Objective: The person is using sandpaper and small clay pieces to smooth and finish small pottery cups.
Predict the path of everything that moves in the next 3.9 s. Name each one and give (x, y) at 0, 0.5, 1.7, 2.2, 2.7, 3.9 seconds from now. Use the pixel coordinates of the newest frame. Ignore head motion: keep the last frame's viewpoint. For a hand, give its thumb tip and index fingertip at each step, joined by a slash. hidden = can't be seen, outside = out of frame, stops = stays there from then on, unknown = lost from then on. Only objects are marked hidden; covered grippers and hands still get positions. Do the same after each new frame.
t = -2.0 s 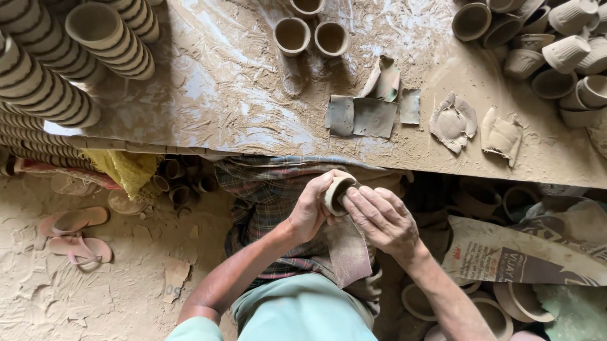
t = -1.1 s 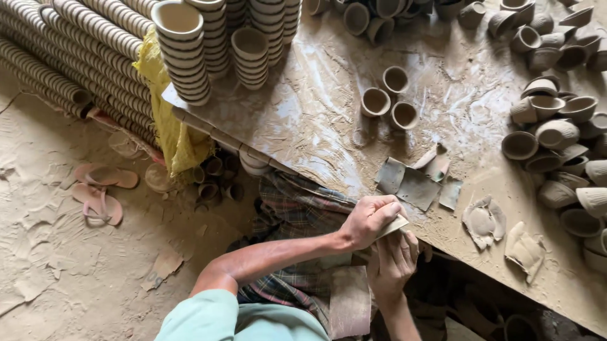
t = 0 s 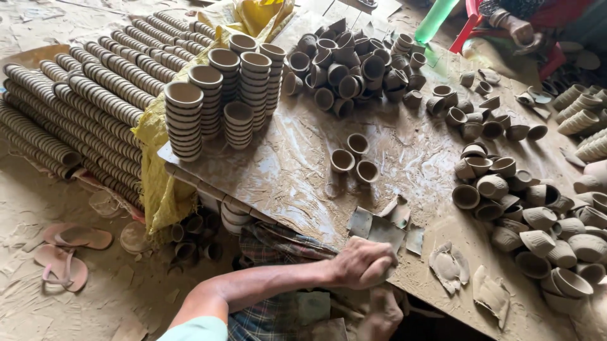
small clay cup: (381, 269) (388, 266) (393, 241) (397, 246) (398, 259) (404, 262)
left hand: (385, 268)/(390, 269) (391, 267)/(393, 264) (406, 222)/(403, 231) (403, 228)/(403, 244) (405, 250)/(408, 248) (410, 245)/(412, 248)
right hand: (385, 281)/(383, 269) (388, 279)/(376, 267) (390, 245)/(386, 250) (390, 263)/(384, 266) (403, 277)/(392, 284) (403, 275)/(394, 267)

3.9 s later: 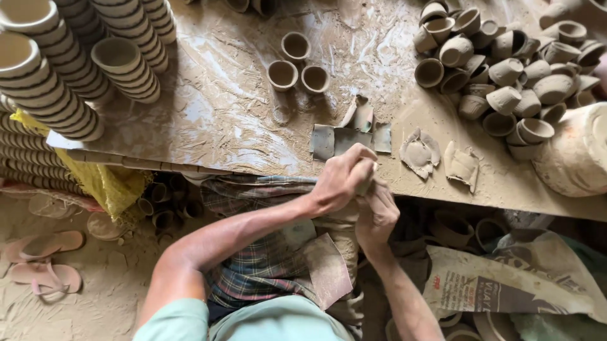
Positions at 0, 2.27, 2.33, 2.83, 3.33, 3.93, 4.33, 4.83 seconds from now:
small clay cup: (364, 180) hidden hidden hidden hidden (353, 173) (358, 178) (335, 168)
left hand: (366, 161)/(369, 163) (387, 179)/(395, 175) (386, 192)/(397, 182) (382, 153)/(388, 145) (378, 150)/(382, 147) (355, 161)/(353, 167) (363, 169)/(366, 166) (341, 167)/(349, 164)
right hand: (366, 192)/(357, 188) (348, 203)/(370, 185) (343, 186)/(362, 171) (380, 149)/(391, 140) unknown

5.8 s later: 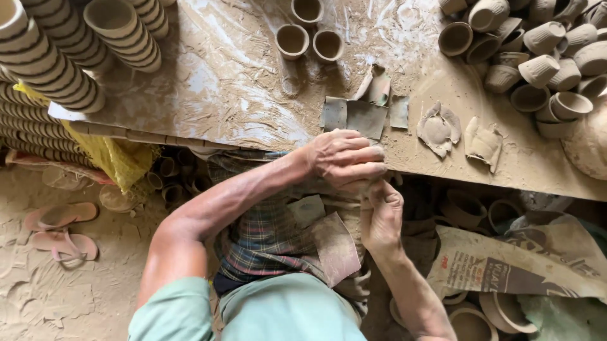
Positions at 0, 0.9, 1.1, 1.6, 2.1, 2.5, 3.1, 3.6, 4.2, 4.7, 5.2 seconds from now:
small clay cup: (363, 177) (363, 177) (369, 162) (366, 162) (368, 173) (355, 178) (375, 151) (376, 150) (338, 154) (349, 176) (344, 144)
small grey-green sandpaper piece: (370, 189) (377, 190) hidden hidden hidden (370, 188) (377, 178) (382, 170) (395, 177) (362, 185) (393, 169)
left hand: (376, 178)/(382, 164) (377, 186)/(382, 169) (377, 144)/(379, 144) (374, 152)/(378, 154) (378, 178)/(385, 162) (368, 180)/(370, 165) (384, 124)/(377, 145) (389, 150)/(382, 135) (333, 121)/(351, 143) (355, 161)/(362, 155) (353, 133)/(355, 129)
right hand: (378, 186)/(368, 191) (377, 181)/(367, 180) (375, 178)/(368, 173) (367, 180)/(356, 172) (381, 179)/(368, 182) (386, 170)/(369, 172) (373, 169)/(364, 175) (401, 165)/(385, 148) (393, 184)/(393, 166) (367, 187)/(345, 179) (389, 185)/(390, 168)

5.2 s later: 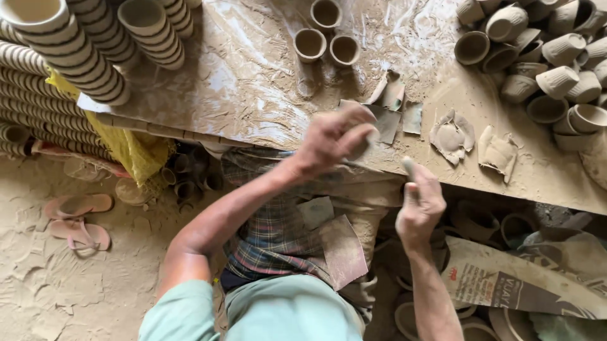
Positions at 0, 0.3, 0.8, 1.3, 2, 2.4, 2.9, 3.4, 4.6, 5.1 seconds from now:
small clay cup: (358, 140) (270, 81) (263, 86) (263, 86) (263, 86) (263, 86) (263, 86) (262, 89) (351, 211) (350, 206)
small grey-green sandpaper piece: (409, 167) (404, 181) (400, 183) (396, 190) (412, 177) (409, 171) (398, 177) (392, 183) (356, 224) hidden
dusty plaid cloth: (299, 189) (299, 189) (299, 189) (303, 194) (310, 188) (309, 177) (307, 182) (301, 191) stops
left hand: (368, 129)/(370, 126) (278, 87)/(268, 78) (302, 127)/(291, 114) (309, 178)/(305, 171) (311, 162)/(307, 158) (312, 132)/(310, 125) (317, 144)/(321, 114) (278, 103)/(260, 59) (349, 187)/(361, 203) (355, 186)/(359, 201)
right hand: (404, 184)/(406, 166) (417, 185)/(408, 174) (410, 183)/(408, 195) (406, 193)/(404, 204) (419, 180)/(412, 178) (421, 167)/(418, 156) (406, 179)/(397, 172) (404, 188)/(391, 180) (364, 224)/(360, 215) (342, 221)/(344, 214)

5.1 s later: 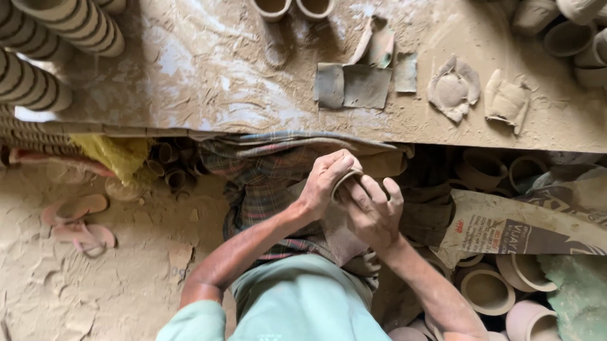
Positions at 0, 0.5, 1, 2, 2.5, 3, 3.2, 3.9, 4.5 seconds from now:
small clay cup: (345, 182) (350, 173) (348, 161) (362, 167) (376, 159) (391, 158) (389, 164) (358, 179) (366, 191)
small grey-green sandpaper piece: hidden hidden hidden (368, 188) (379, 182) (403, 174) (390, 180) (416, 196) (369, 195)
left hand: (350, 159)/(356, 174) (356, 151)/(360, 166) (352, 143)/(357, 155) (368, 155)/(372, 151) (378, 144)/(383, 149) (415, 146)/(401, 133) (418, 164)/(408, 144) (356, 150)/(377, 171) (372, 167)/(378, 183)
right hand: (338, 197)/(341, 189) (337, 194)/(344, 181) (335, 190)/(338, 177) (356, 198)/(346, 183) (359, 188)/(355, 191) (414, 178)/(392, 159) (416, 172)/(398, 155) (417, 211)/(419, 185) (362, 204)/(359, 191)

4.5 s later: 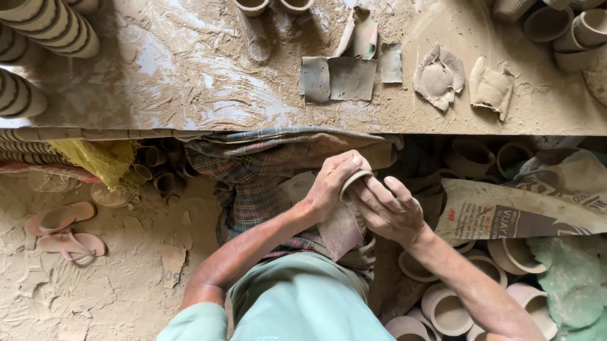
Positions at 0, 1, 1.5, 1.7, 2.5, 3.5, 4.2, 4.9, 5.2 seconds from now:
small clay cup: (354, 183) (350, 157) (357, 158) (364, 168) (369, 155) stops
small grey-green sandpaper piece: (358, 187) (365, 171) (369, 185) (371, 191) (374, 178) hidden hidden hidden hidden
left hand: (358, 159)/(365, 175) (350, 127)/(361, 146) (355, 143)/(361, 149) (371, 171)/(374, 157) (368, 148)/(375, 150) (368, 132)/(373, 147) (365, 128)/(376, 145) (365, 129)/(371, 146) (363, 138)/(369, 143)
right hand: (351, 197)/(347, 184) (379, 185)/(363, 165) (354, 189)/(344, 182) (384, 180)/(357, 179) (373, 180)/(358, 172) (358, 175)/(358, 164) (354, 189)/(368, 170) (360, 174)/(354, 166) (366, 178)/(359, 181)

